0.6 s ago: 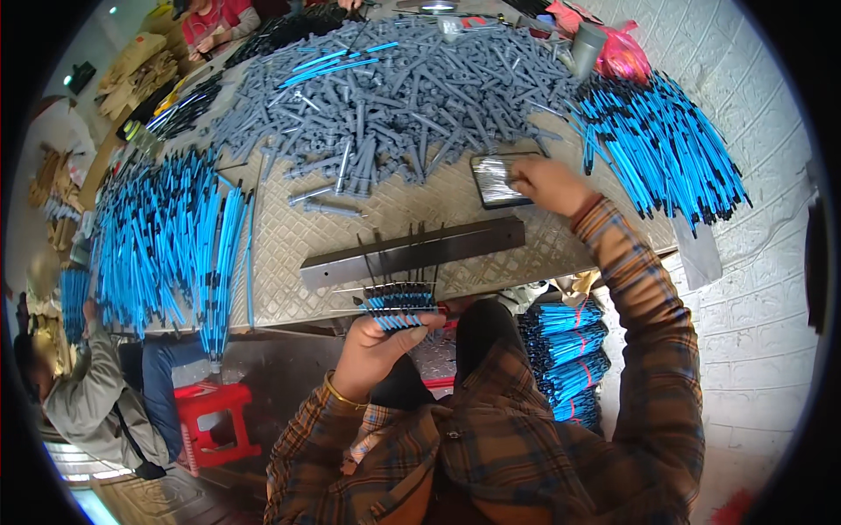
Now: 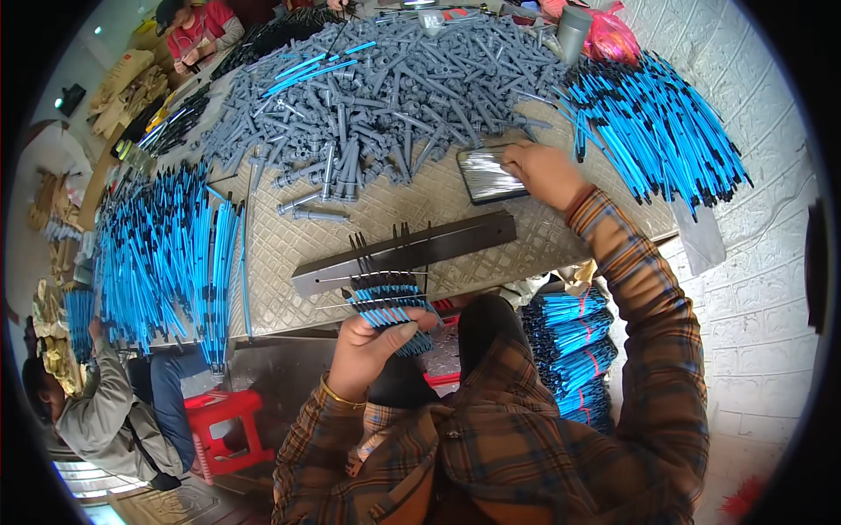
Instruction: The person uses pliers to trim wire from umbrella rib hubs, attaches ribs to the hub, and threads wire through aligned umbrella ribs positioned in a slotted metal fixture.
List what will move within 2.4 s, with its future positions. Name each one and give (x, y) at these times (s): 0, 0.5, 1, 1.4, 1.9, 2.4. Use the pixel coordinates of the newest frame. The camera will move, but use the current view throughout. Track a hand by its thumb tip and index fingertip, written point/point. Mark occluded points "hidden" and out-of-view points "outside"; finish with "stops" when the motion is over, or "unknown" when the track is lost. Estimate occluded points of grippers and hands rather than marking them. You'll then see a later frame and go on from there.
short thin silver wire: hidden hidden (461, 194) (440, 219) (414, 222) (393, 227)
right hand: (510, 170)/(513, 165) (508, 173)/(507, 168) (482, 204)/(480, 199) (475, 225)/(455, 217) (454, 227)/(433, 220) (426, 232)/(407, 222)

